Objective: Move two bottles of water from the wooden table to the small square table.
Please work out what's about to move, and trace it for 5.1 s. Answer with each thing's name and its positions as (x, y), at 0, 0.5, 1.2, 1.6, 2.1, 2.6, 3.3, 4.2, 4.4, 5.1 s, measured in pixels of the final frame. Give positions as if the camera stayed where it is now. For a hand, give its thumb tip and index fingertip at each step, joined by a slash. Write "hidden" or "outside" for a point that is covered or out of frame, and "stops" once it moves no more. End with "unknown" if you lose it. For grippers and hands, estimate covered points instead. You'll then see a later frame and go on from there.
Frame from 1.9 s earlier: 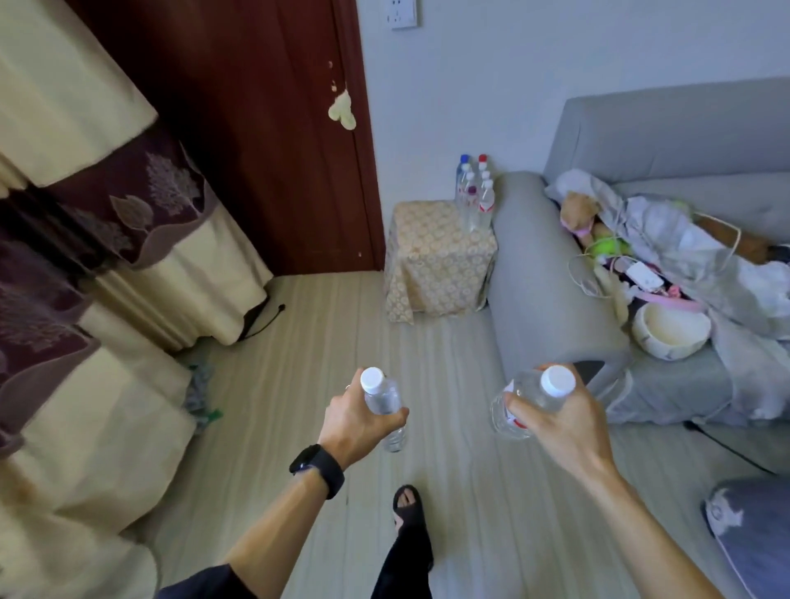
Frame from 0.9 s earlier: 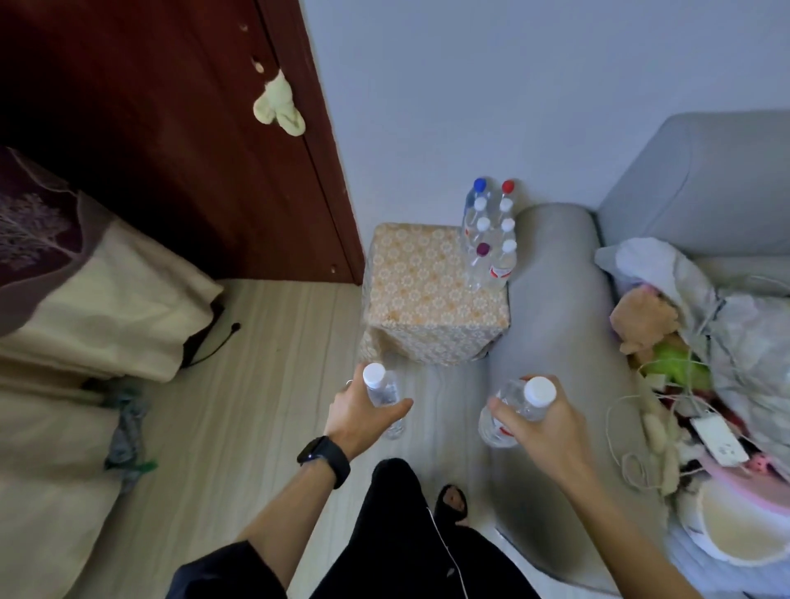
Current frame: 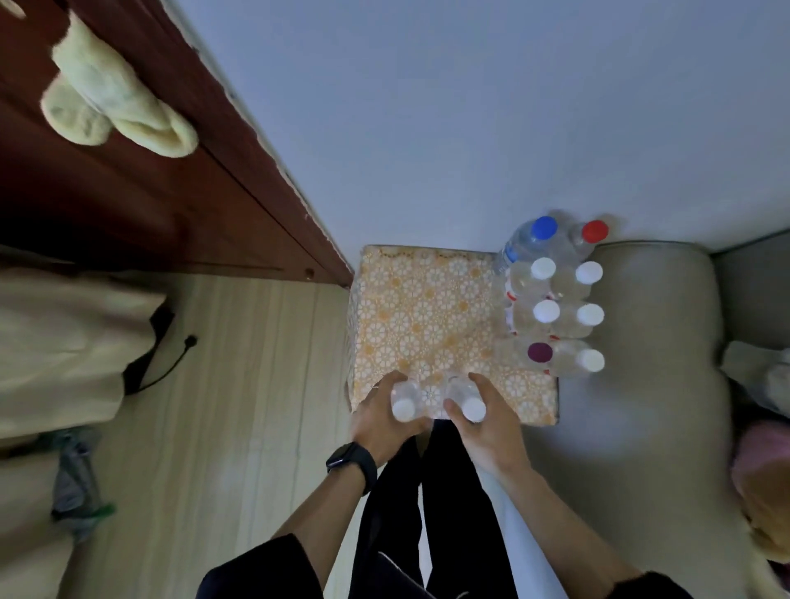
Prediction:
small white-capped water bottle: (409, 400) (406, 394) (445, 285) (453, 235) (450, 240) (450, 240) hidden hidden hidden hidden
small white-capped water bottle: (463, 396) (468, 393) (477, 286) (485, 234) (489, 240) (489, 240) hidden hidden hidden hidden
left hand: (436, 418)/(412, 379) (423, 411)/(413, 374) (462, 290)/(450, 272) (467, 242)/(456, 221) (430, 306)/(417, 265) (247, 414)/(217, 363) outside unknown
right hand: (445, 397)/(464, 377) (451, 407)/(473, 372) (476, 288)/(487, 265) (487, 227)/(507, 201) (507, 290)/(522, 262) (402, 423)/(398, 377) outside unknown

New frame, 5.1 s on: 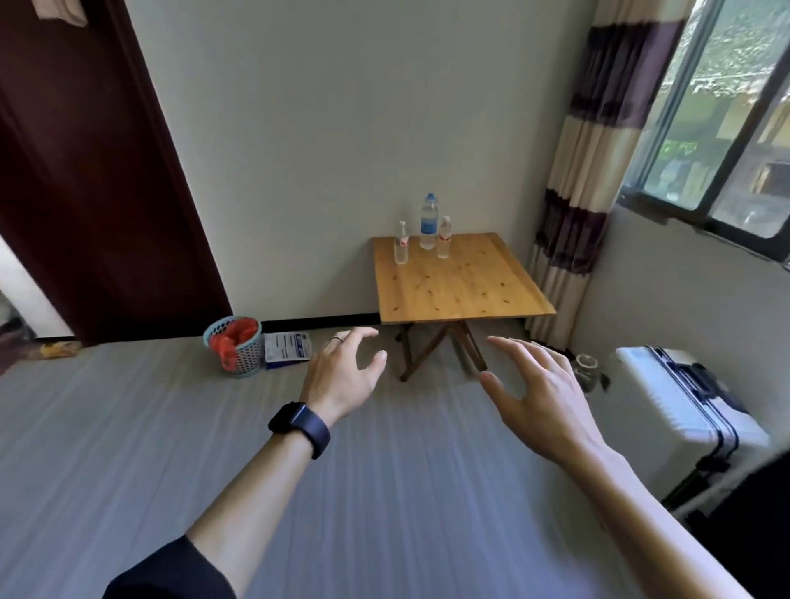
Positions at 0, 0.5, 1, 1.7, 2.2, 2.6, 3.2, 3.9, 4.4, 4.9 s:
small white-capped water bottle: (401, 243) (401, 243) (401, 243) (401, 243) (399, 242) (405, 249) (415, 264) (415, 271) (445, 264) (518, 301)
small white-capped water bottle: (444, 238) (444, 238) (444, 238) (444, 238) (444, 236) (445, 248) (441, 267) (441, 272) (471, 272) (530, 323)
left hand: (382, 353)/(376, 334) (424, 255)/(418, 249) (416, 213)/(413, 208) (410, 207)/(406, 204) (411, 222)/(400, 221) (412, 230)/(410, 226) (421, 244)/(422, 237) (427, 252)/(420, 247) (455, 244)/(451, 240) (520, 281)/(526, 275)
right hand: (485, 374)/(491, 336) (482, 253)/(487, 235) (464, 203)/(467, 193) (450, 206)/(454, 200) (439, 216)/(451, 211) (444, 226)/(447, 229) (438, 243)/(442, 242) (433, 250)/(440, 247) (462, 243)/(472, 243) (524, 283)/(537, 285)

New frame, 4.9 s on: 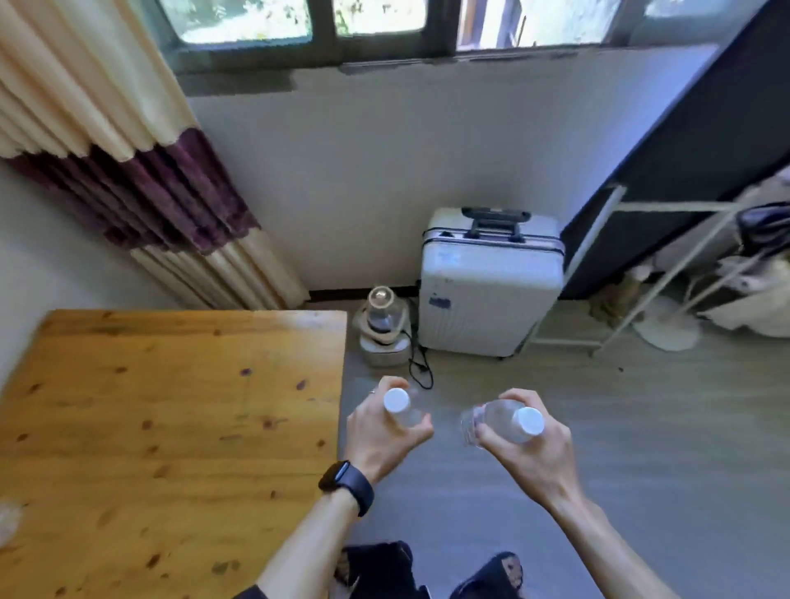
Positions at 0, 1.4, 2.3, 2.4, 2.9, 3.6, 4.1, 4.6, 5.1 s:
small white-capped water bottle: (404, 406) outside outside outside outside outside outside outside outside
small white-capped water bottle: (499, 422) outside outside outside hidden outside outside outside outside
left hand: (431, 418)/(410, 392) outside outside outside unknown
right hand: (478, 427)/(502, 407) outside unknown

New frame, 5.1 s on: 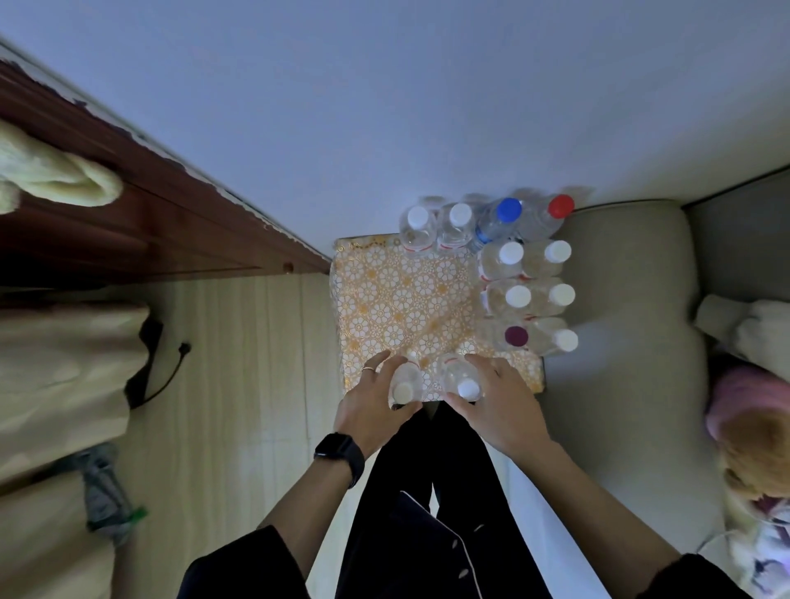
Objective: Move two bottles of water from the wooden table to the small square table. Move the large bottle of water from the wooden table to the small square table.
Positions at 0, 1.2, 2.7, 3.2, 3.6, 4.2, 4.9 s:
small white-capped water bottle: (406, 384) (427, 260) (426, 273) (426, 273) (426, 273) hidden hidden
small white-capped water bottle: (459, 378) (460, 265) (475, 292) (475, 292) hidden hidden hidden
left hand: (420, 401)/(404, 359) (436, 266)/(423, 253) (407, 226)/(388, 166) (225, 275)/(187, 187) outside unknown
right hand: (446, 392)/(464, 354) (456, 263)/(473, 239) (556, 249)/(537, 215) (571, 247)/(539, 170) outside unknown

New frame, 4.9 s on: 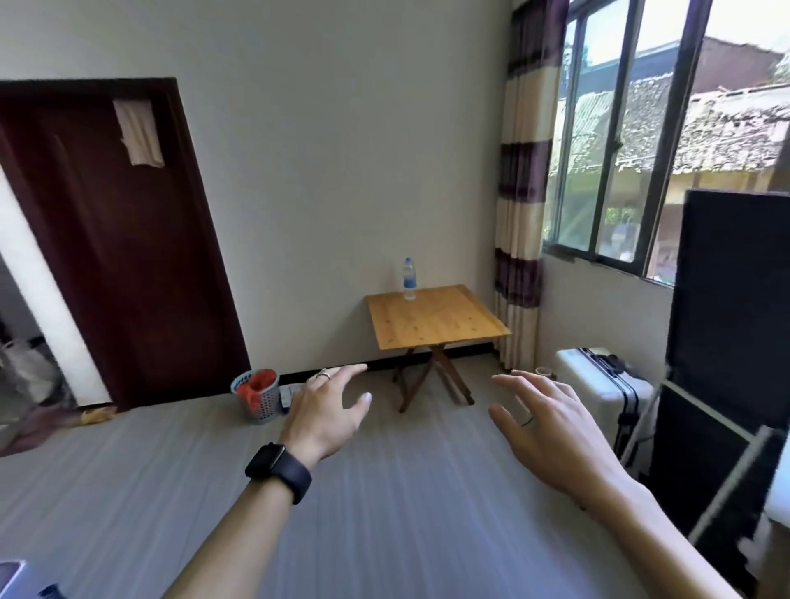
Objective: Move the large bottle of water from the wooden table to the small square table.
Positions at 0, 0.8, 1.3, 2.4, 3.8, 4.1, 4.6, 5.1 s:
large water bottle with blue cap and handle: (409, 279) (409, 279) (409, 279) (409, 279) (413, 273) (419, 267) (412, 275) (407, 297)
left hand: (366, 395)/(364, 368) (339, 279)/(339, 268) (345, 261)/(343, 253) (371, 262)/(373, 258) (414, 260)/(416, 262) (418, 252)/(422, 256) (411, 255)/(419, 263) (406, 271)/(415, 281)
right hand: (493, 408)/(492, 375) (402, 272)/(405, 262) (390, 252)/(393, 245) (387, 266)/(396, 262) (404, 276)/(416, 279) (409, 271)/(419, 270) (400, 278)/(410, 280) (395, 297)/(400, 303)

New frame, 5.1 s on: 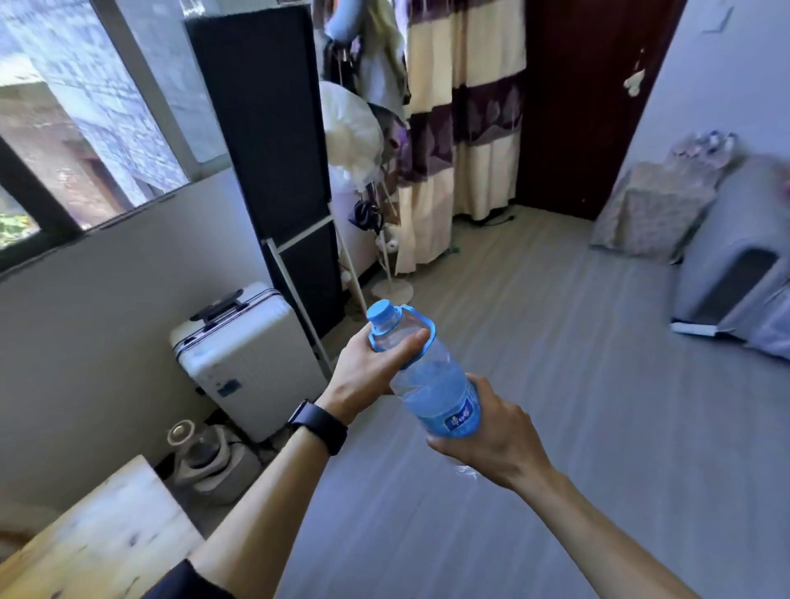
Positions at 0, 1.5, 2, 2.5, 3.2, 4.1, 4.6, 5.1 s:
large water bottle with blue cap and handle: (430, 380) (593, 148) (631, 120) (670, 104) (688, 102) (694, 142) stops
left hand: (426, 331)/(418, 328) (603, 108)/(598, 115) (643, 86)/(640, 90) (684, 73)/(678, 80) (704, 78)/(697, 84) (705, 133)/(700, 134) (698, 135)/(698, 134) (697, 129)/(694, 131)
right hand: (431, 438)/(457, 388) (588, 163)/(604, 153) (626, 129)/(640, 123) (668, 109)/(680, 105) (681, 104)/(693, 105) (713, 133)/(718, 136) (708, 147)/(715, 141) (708, 146)/(715, 140)

